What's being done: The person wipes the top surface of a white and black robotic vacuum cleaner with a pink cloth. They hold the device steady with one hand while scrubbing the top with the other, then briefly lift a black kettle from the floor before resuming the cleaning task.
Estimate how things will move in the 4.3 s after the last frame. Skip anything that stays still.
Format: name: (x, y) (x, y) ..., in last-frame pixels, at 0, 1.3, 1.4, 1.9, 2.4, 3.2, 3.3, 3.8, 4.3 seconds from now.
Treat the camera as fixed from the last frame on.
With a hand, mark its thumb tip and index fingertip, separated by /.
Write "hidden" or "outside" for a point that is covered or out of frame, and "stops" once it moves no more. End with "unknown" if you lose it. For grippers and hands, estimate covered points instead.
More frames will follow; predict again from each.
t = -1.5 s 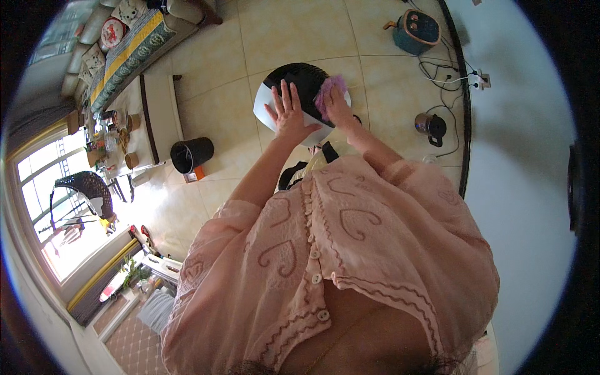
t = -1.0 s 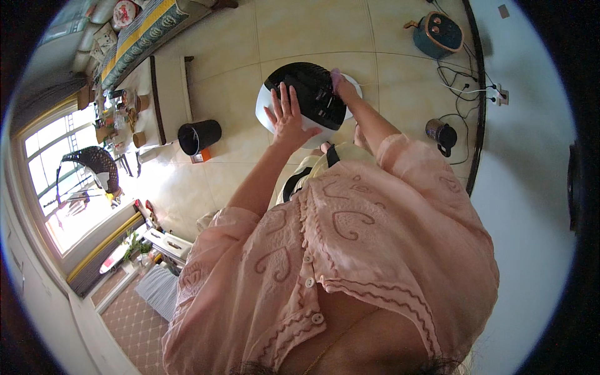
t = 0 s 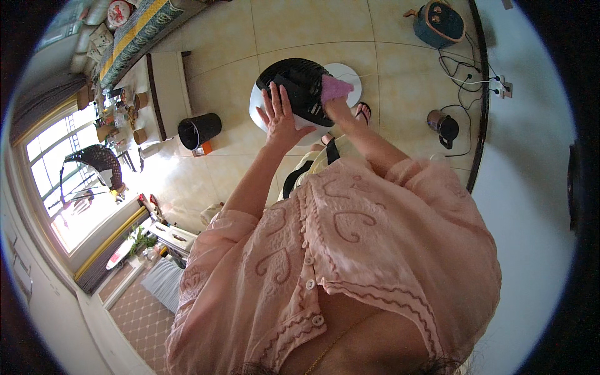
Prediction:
pink cloth: (334, 88) (303, 93) (310, 95) (266, 58) (287, 69) (300, 77) (299, 72) (289, 71) (316, 59)
left hand: (315, 130)/(281, 87) (273, 77)/(290, 78) (276, 78)/(291, 80) (273, 75)/(279, 61) (305, 95)/(304, 73) (298, 101)/(310, 92) (303, 90)/(309, 77) (287, 80)/(296, 69) (318, 80)/(332, 71)
right hand: (325, 93)/(323, 80) (324, 80)/(312, 72) (337, 86)/(332, 75) (326, 101)/(338, 84) (312, 102)/(325, 86) (315, 105)/(348, 101) (314, 106)/(348, 103) (315, 107)/(345, 101) (305, 97)/(338, 92)

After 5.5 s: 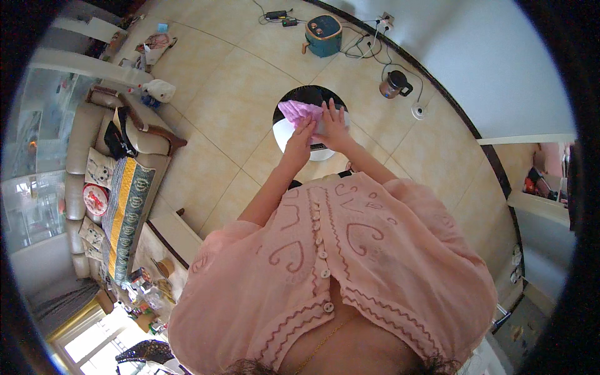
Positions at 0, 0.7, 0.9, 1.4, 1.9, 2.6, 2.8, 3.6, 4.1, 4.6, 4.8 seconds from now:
pink cloth: (300, 113) (346, 111) (346, 102) (319, 101) (325, 96) (366, 117) (346, 124) (347, 139) (342, 132) (342, 129) (351, 123)
left hand: (310, 137)/(314, 120) (318, 131)/(302, 109) (322, 130)/(305, 107) (332, 140)/(300, 108) unknown
right hand: (314, 135)/(323, 105) (334, 122)/(328, 105) (349, 111)/(345, 99) (313, 114)/(301, 106) (325, 91)/(318, 84) (370, 111)/(371, 103) (340, 129)/(346, 112) (348, 135)/(347, 127) (349, 120)/(343, 124) (338, 127)/(341, 117) (343, 121)/(349, 114)

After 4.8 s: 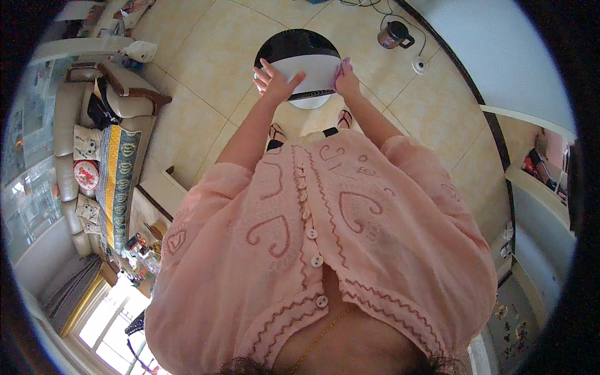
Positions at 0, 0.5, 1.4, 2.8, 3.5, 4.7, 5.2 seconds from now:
pink cloth: (343, 69) (341, 66) (334, 68) (288, 61) (278, 72) (275, 75) (306, 52)
right hand: (334, 67)/(340, 60) (335, 63)/(338, 50) (335, 72)/(332, 58) (317, 85)/(318, 62) (305, 89)/(316, 56) (299, 90)/(320, 54) (307, 92)/(312, 56)

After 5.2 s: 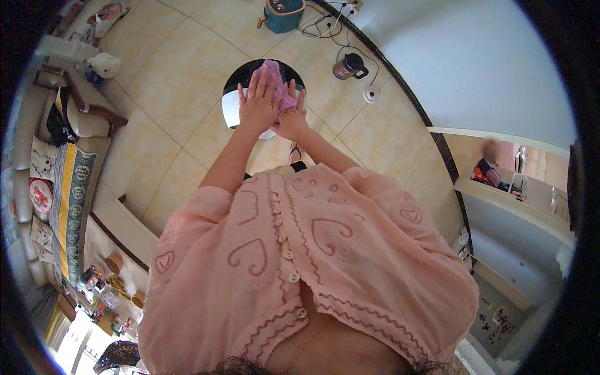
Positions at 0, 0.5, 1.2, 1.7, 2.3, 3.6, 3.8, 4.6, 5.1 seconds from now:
pink cloth: (275, 85) (270, 90) (263, 97) (264, 89) (265, 91) (271, 103) stops
black and steel electric kettle: (350, 67) (350, 67) (350, 67) (350, 67) (350, 67) (350, 67) (350, 67) (349, 70) (359, 99)
right hand: (266, 124)/(275, 89) (265, 122)/(284, 90) (262, 121)/(280, 88) (257, 125)/(271, 90) (259, 127)/(268, 90) (376, 102)/(380, 94) (373, 90)/(376, 83) (357, 85)/(358, 82) (367, 116)/(365, 110)

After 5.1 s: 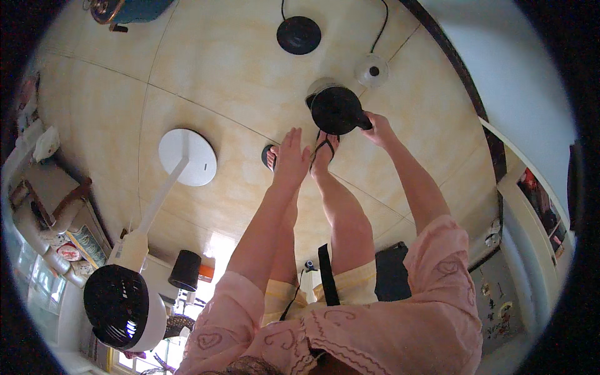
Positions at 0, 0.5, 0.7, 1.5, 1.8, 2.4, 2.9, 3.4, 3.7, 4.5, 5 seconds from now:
pink cloth: (134, 354) (134, 354) (134, 354) (134, 354) (123, 336) (111, 289) (119, 322) (114, 320) (115, 293) (107, 307) (114, 310)
left hand: (307, 149)/(297, 130) (312, 157)/(302, 137) (313, 177)/(302, 156) (161, 349)/(135, 346) (137, 312)/(115, 310) (115, 269)/(99, 256) (140, 303)/(125, 296) (133, 298)/(112, 290) (132, 273)/(113, 267) (116, 279)/(96, 266) (126, 289)/(108, 280)
right hand: (360, 128)/(358, 113) (364, 136)/(368, 118) (369, 149)/(376, 134) (150, 290)/(138, 281) (143, 308)/(122, 309) (146, 302)/(124, 298) (145, 296)/(126, 294) (146, 295)/(127, 295) (145, 295)/(125, 296) (135, 291)/(118, 290) (143, 288)/(119, 287)

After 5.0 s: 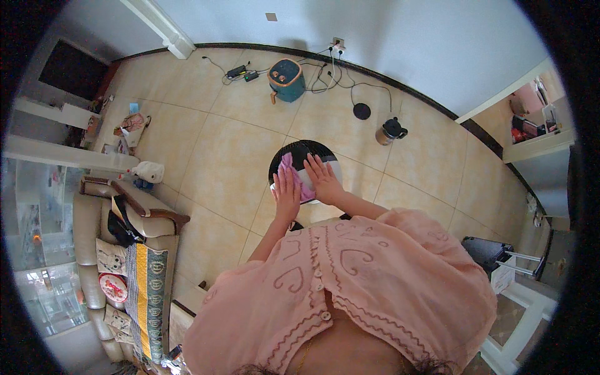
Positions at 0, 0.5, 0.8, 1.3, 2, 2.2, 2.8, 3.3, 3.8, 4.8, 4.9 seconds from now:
pink cloth: (292, 177) (281, 169) (296, 174) (281, 168) (285, 164) (296, 150) (307, 148) (309, 161) (303, 141) (330, 152) (339, 152)
left hand: (297, 184)/(288, 169) (288, 165)/(278, 156) (303, 176)/(287, 164) (282, 167)/(274, 159) (284, 167)/(278, 158) (293, 156)/(287, 144) (309, 174)/(295, 158) (310, 176)/(294, 158) (314, 172)/(293, 155) (320, 173)/(298, 160) unknown
right hand: (313, 187)/(307, 161) (307, 186)/(310, 156) (308, 188)/(309, 158) (307, 187)/(309, 157) (304, 186)/(306, 156) (317, 173)/(315, 149) (311, 167)/(304, 152) (320, 182)/(308, 169) (309, 150)/(300, 139) (331, 169)/(328, 152) (337, 164)/(336, 148)

